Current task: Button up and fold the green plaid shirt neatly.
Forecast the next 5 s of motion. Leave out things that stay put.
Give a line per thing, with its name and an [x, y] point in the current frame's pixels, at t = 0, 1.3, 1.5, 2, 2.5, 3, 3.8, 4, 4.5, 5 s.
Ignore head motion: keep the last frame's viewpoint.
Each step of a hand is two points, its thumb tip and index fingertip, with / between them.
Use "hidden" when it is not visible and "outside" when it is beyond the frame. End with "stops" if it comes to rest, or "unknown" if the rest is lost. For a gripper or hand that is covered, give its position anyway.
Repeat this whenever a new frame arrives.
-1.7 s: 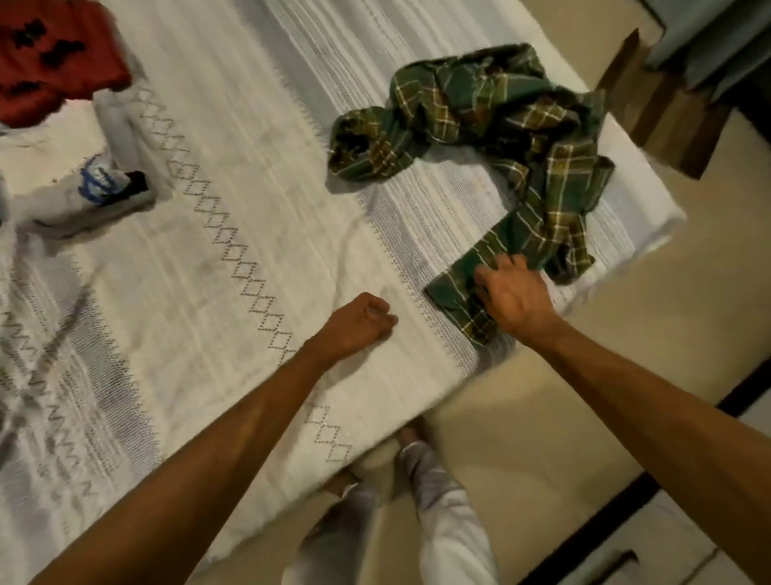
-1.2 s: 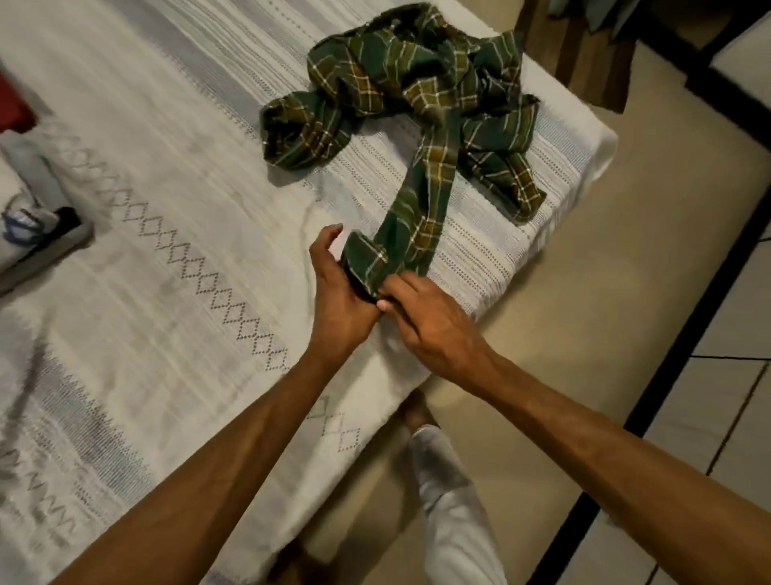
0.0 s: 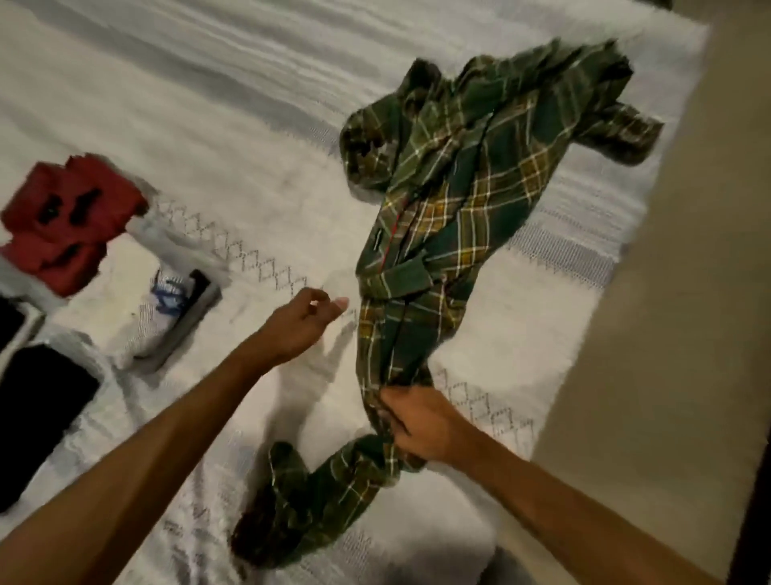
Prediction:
green plaid shirt: [440, 241] outside outside outside outside outside outside outside outside outside
left hand: [348, 299]/[331, 300] outside unknown
right hand: [387, 422]/[384, 416] outside unknown

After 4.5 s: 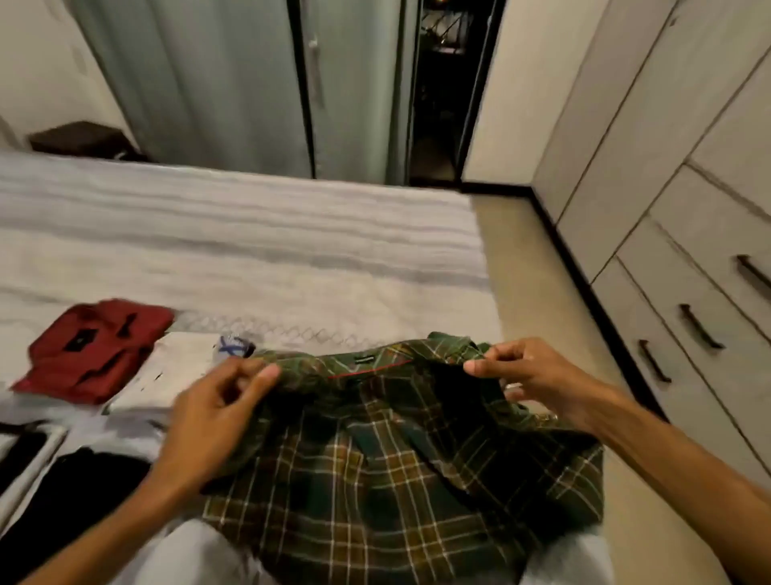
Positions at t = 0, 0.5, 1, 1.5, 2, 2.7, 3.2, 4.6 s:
green plaid shirt: [392, 464] [386, 480] [380, 501] [381, 494] [381, 490] [383, 488] [383, 482] [513, 351]
left hand: [273, 372]/[269, 374] [367, 538]/[372, 531] [372, 557]/[354, 551] [369, 555]/[352, 554] [369, 554]/[354, 551] [369, 558]/[372, 527] [359, 424]/[335, 388] unknown
right hand: [467, 373]/[487, 383] [376, 550]/[377, 549] [384, 557]/[387, 553] [382, 556]/[385, 542] [380, 563]/[384, 544] [395, 538]/[394, 534] [397, 426]/[408, 404] unknown

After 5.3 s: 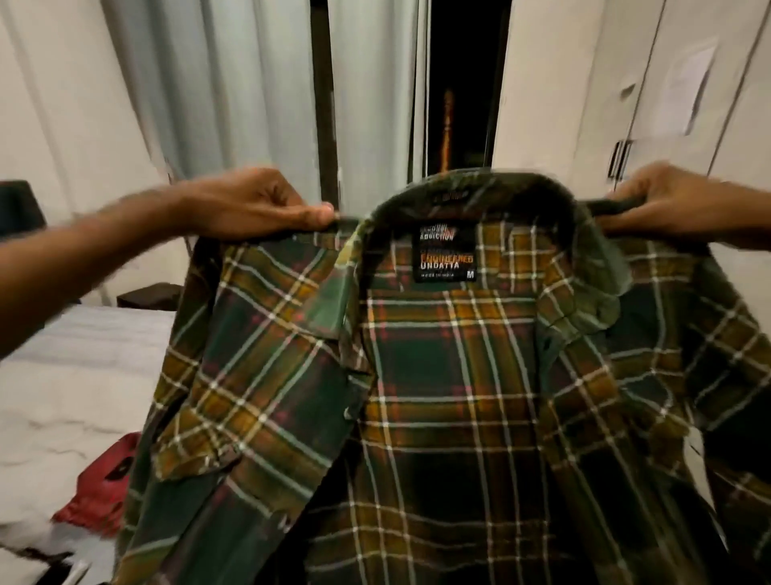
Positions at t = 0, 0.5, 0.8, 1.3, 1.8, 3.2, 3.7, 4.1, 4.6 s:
green plaid shirt: [440, 422] [406, 450] [403, 466] [407, 500] [413, 514] [405, 528] [396, 520] [400, 537] [383, 559]
left hand: [330, 209]/[282, 247] [348, 372]/[339, 368] [346, 385]/[338, 383] outside/[305, 573] outside outside outside outside outside
right hand: [586, 218]/[596, 239] [432, 368]/[445, 356] [425, 391]/[432, 371] [521, 563]/[523, 533] outside outside outside outside outside

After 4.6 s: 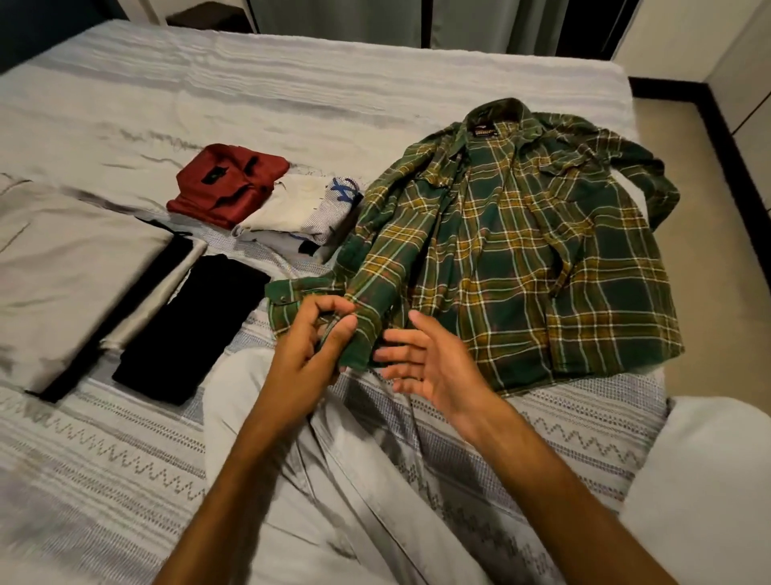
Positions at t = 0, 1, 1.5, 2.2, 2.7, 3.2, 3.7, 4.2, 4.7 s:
green plaid shirt: [500, 247] [489, 246] [508, 252] [512, 256] [501, 312] [493, 271] [493, 244] [491, 252] [494, 239]
left hand: [352, 320]/[351, 309] [362, 337]/[360, 321] [413, 364]/[385, 334] [458, 372]/[466, 366] [467, 401]/[457, 405] [484, 221]/[480, 211] [472, 209]/[480, 204] [471, 222]/[473, 222] [488, 212]/[481, 176]
right hand: [406, 320]/[382, 342] [400, 304]/[400, 305] [460, 333]/[455, 330] [544, 359]/[550, 355] [515, 425]/[523, 434] [508, 235]/[526, 215] [535, 203]/[531, 210] [525, 210]/[526, 222] [519, 220]/[518, 215]

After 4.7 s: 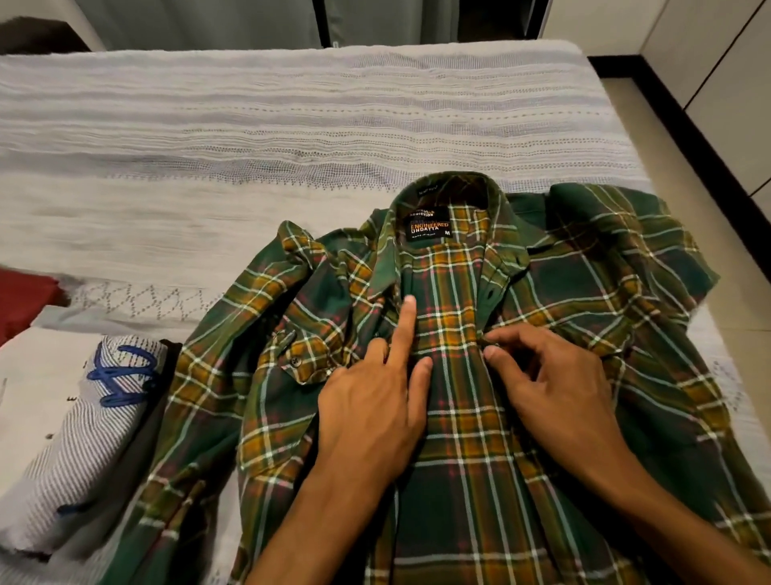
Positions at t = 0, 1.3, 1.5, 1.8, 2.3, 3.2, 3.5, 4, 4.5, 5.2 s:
green plaid shirt: [452, 404] [448, 427] [443, 424] [435, 418] [439, 421] [446, 414] [461, 400] [458, 396] [460, 390] [461, 387]
left hand: [432, 352]/[404, 283] [424, 451]/[412, 444] [417, 400]/[397, 381] [335, 383]/[324, 356] [389, 389]/[388, 381] [420, 393]/[419, 392] [429, 354]/[424, 332] [435, 346]/[430, 292] [437, 343]/[426, 292] [442, 348]/[436, 323]
right hand: [490, 347]/[486, 335] [484, 353]/[487, 345] [484, 353]/[487, 346] [484, 353]/[487, 346] [440, 328]/[414, 373] [482, 308]/[503, 315] [489, 335]/[501, 312] [487, 302]/[487, 284] [525, 311]/[516, 288] [513, 297]/[510, 308]

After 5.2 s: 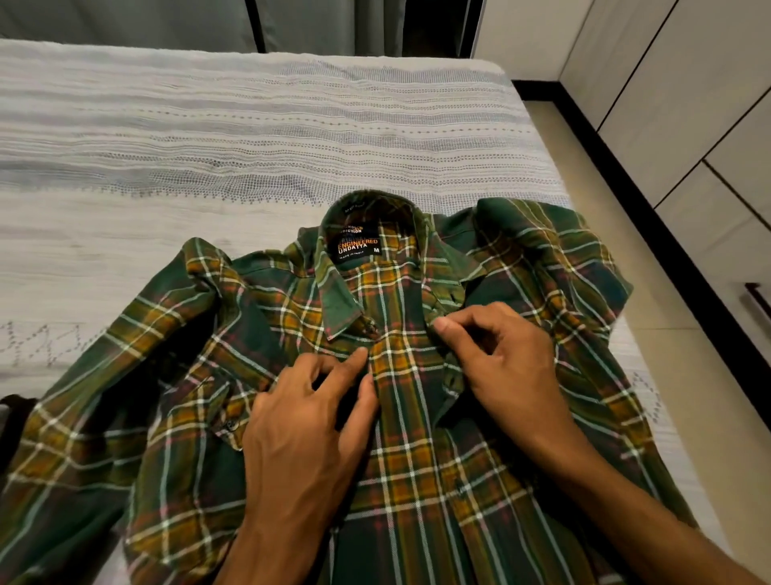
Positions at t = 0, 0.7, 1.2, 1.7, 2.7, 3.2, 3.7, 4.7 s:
green plaid shirt: [392, 422] [390, 421] [389, 420] [380, 439] [376, 432] [372, 438] [372, 448] [380, 499]
left hand: [369, 380]/[364, 351] [357, 380]/[362, 329] [352, 375]/[365, 337] [362, 383]/[356, 387] [365, 373]/[370, 363] [344, 369]/[339, 348] [351, 376]/[356, 375] [336, 534]/[363, 459]
right hand: [443, 320]/[441, 332] [422, 375]/[425, 370] [441, 355]/[433, 309] [403, 370]/[412, 366] [386, 377]/[387, 365] [378, 389]/[378, 376] [385, 402]/[396, 367] [482, 462]/[463, 435]

